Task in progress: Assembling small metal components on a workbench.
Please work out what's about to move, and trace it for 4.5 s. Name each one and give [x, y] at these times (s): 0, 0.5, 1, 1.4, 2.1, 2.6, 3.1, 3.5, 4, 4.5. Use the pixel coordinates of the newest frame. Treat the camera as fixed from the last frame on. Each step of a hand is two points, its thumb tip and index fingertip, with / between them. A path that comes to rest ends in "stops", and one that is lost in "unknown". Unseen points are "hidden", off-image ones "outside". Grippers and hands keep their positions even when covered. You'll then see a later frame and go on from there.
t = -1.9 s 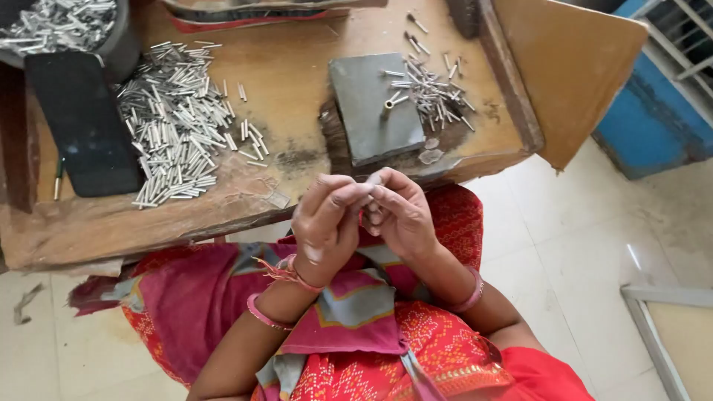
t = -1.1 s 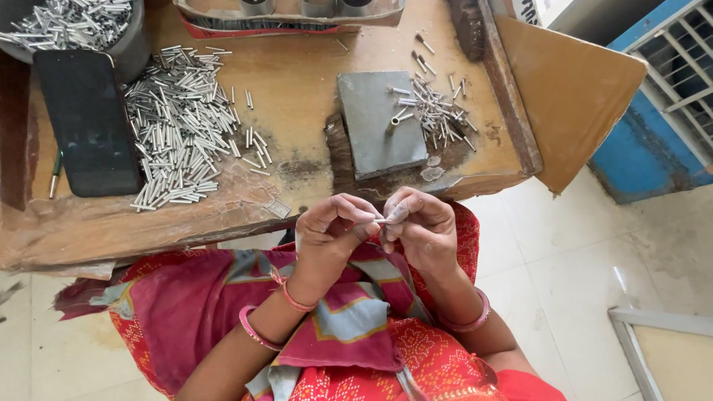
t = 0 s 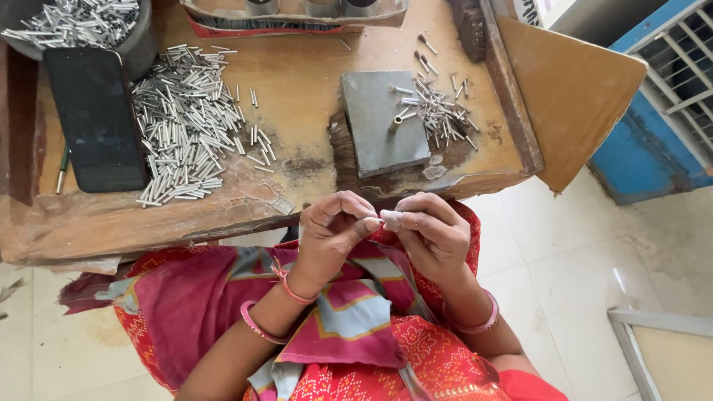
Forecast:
left hand: [376, 222]/[369, 220] [381, 224]/[372, 225] [382, 224]/[372, 229] [385, 230]/[371, 229] [369, 164]/[336, 116] [327, 93]/[343, 84] [318, 111]/[326, 112] [339, 166]/[336, 150] [333, 142]/[327, 124] [331, 170]/[339, 151]
right hand: [392, 220]/[389, 212] [389, 225]/[394, 219] [392, 225]/[399, 220] [392, 231]/[397, 225] [429, 125]/[437, 112] [348, 173]/[341, 162] [348, 161]/[344, 151] [350, 162]/[350, 151] [372, 195]/[372, 188] [370, 203]/[371, 196]

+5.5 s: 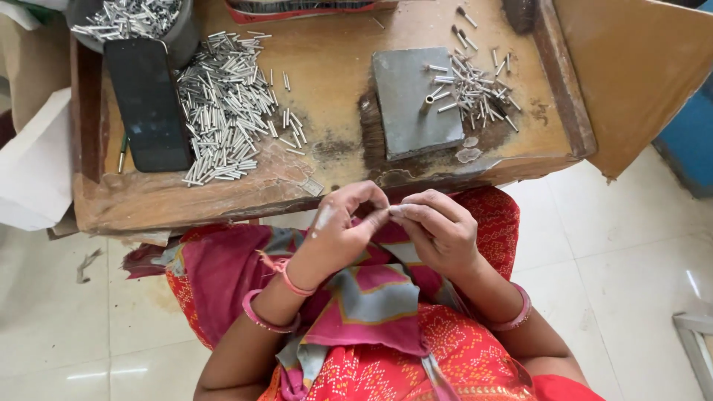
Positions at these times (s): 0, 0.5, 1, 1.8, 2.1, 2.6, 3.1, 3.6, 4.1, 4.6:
small silver metal pin: [295, 151] hidden hidden [405, 209] [412, 213] [407, 213] [413, 219] [417, 225] [421, 245] [420, 243]
left hand: [385, 212]/[381, 209] [314, 164]/[324, 153] [400, 197]/[408, 188] [400, 216]/[395, 210] [408, 219]/[402, 216] [403, 219]/[399, 218] [408, 224]/[400, 219] [411, 228]/[402, 224] [417, 244]/[405, 242] [416, 244]/[403, 240]
right hand: [396, 216]/[398, 207] [399, 205]/[403, 199] [424, 189]/[416, 190] [432, 217]/[430, 212] [428, 213]/[430, 209] [416, 219]/[417, 213] [419, 222]/[423, 216] [423, 224]/[428, 219] [420, 244]/[426, 242] [419, 245]/[427, 241]

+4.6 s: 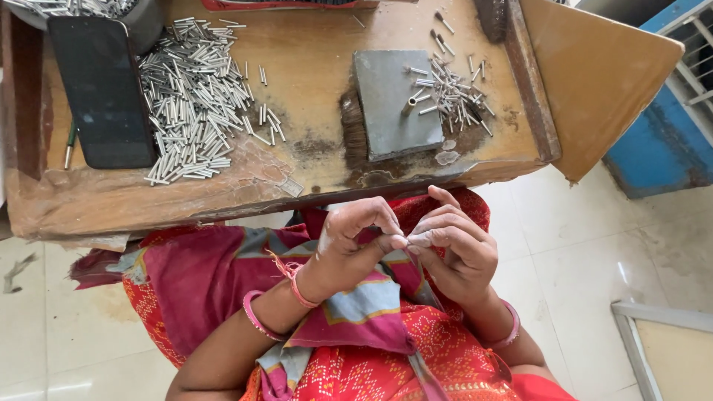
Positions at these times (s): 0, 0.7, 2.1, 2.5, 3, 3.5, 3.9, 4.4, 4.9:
left hand: [405, 241]/[393, 238] [405, 244]/[385, 239] [344, 171]/[336, 174] [346, 176]/[340, 158] [345, 170]/[349, 133] [340, 159]/[347, 139] [345, 152]/[343, 144] [376, 193]/[376, 189] [371, 190]/[366, 194]
right hand: [407, 243]/[416, 238] [406, 245]/[413, 238] [399, 175]/[395, 171] [398, 170]/[395, 167] [393, 146]/[393, 143] [359, 155]/[360, 146] [374, 147]/[375, 145] [398, 192]/[386, 190] [376, 196]/[383, 189]

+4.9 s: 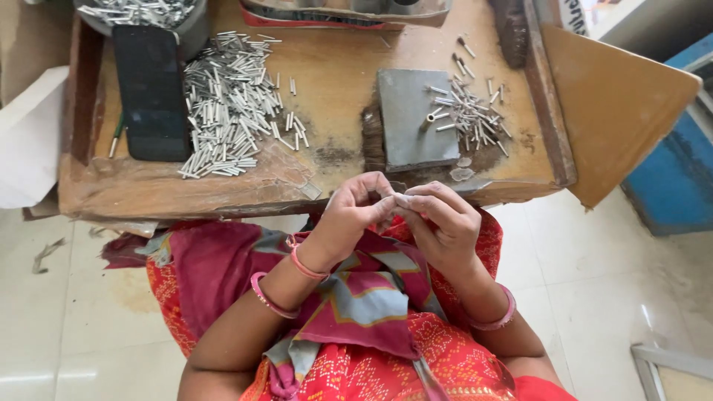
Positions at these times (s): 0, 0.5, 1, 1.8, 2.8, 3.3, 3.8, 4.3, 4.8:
small silver metal pin: [296, 141] hidden hidden hidden [440, 228] [444, 223] [446, 224] [447, 227] [433, 220]
left hand: [394, 200]/[388, 204] [306, 140]/[315, 136] [397, 205]/[411, 195] [419, 239]/[428, 220] [426, 239]/[420, 237] [424, 236]/[420, 234] [426, 238]/[422, 230] [429, 236]/[423, 227] [423, 228]/[417, 222]
right hand: [398, 206]/[406, 200] [410, 214]/[412, 207] [412, 214]/[415, 211] [438, 240]/[427, 220] [446, 237]/[447, 235] [441, 235]/[443, 234] [438, 236]/[440, 230] [451, 235]/[451, 230] [437, 232]/[438, 227]

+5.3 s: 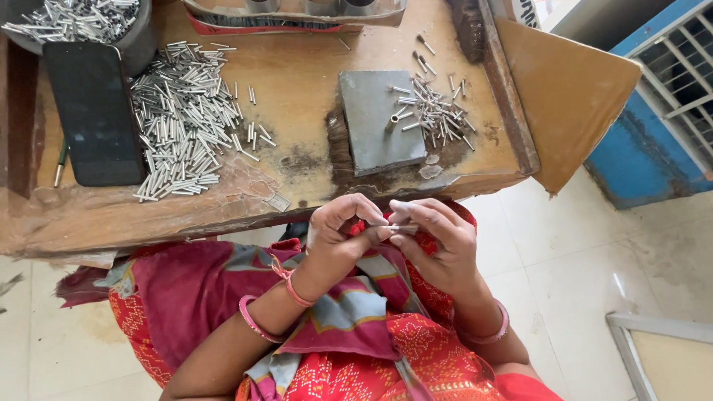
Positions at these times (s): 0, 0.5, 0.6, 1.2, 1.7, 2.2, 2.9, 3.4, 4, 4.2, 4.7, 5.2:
small silver metal pin: [393, 227] [394, 233] [394, 234] [393, 234] [393, 231] [378, 217] hidden hidden hidden hidden hidden hidden
left hand: [387, 233]/[380, 228] [389, 234]/[380, 232] [389, 233]/[380, 232] [391, 236]/[381, 234] [394, 235]/[376, 232] [379, 223]/[364, 225] [305, 155]/[298, 157] [337, 122]/[328, 101] [299, 100]/[320, 93] [327, 124]/[322, 119] [328, 164]/[324, 152] [361, 220]/[371, 186]
right hand: [396, 231]/[397, 209] [398, 236]/[403, 221] [399, 235]/[405, 227] [395, 236]/[401, 230] [398, 233]/[402, 224] [384, 230]/[386, 212] [379, 186]/[376, 184] [420, 142]/[418, 140] [343, 159]/[339, 152] [345, 161]/[339, 142] [339, 163]/[338, 150] [378, 204]/[371, 198]

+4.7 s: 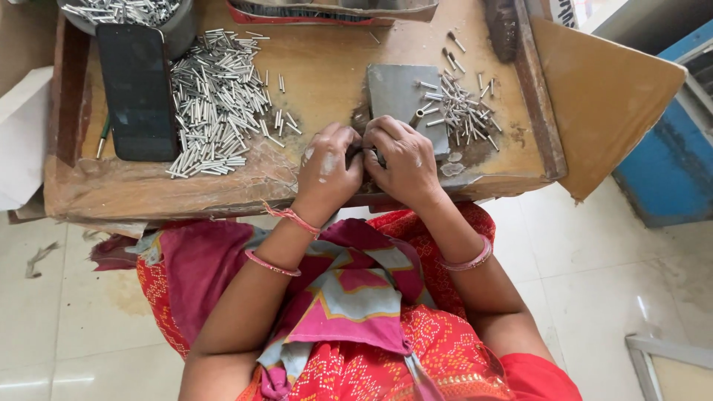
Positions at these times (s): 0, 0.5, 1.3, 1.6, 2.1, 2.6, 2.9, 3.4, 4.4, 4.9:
small silver metal pin: [293, 128] [293, 128] [293, 128] [314, 140] [351, 162] [391, 185] hidden hidden hidden hidden
left hand: [358, 154]/[355, 141] [388, 207]/[400, 174] [392, 196]/[390, 199] [306, 147]/[320, 130] [324, 147]/[334, 136] [389, 189]/[395, 184] [400, 200]/[412, 190] [398, 232]/[411, 212] [406, 232]/[422, 220] [411, 220]/[422, 213]
right hand: [369, 152]/[369, 140] [404, 195]/[397, 189] [397, 201]/[402, 194] [402, 186]/[401, 181] [402, 179]/[405, 177] [414, 188]/[409, 189] [421, 196]/[414, 198] [420, 231]/[411, 217] [421, 226]/[421, 222] [418, 223]/[418, 219]

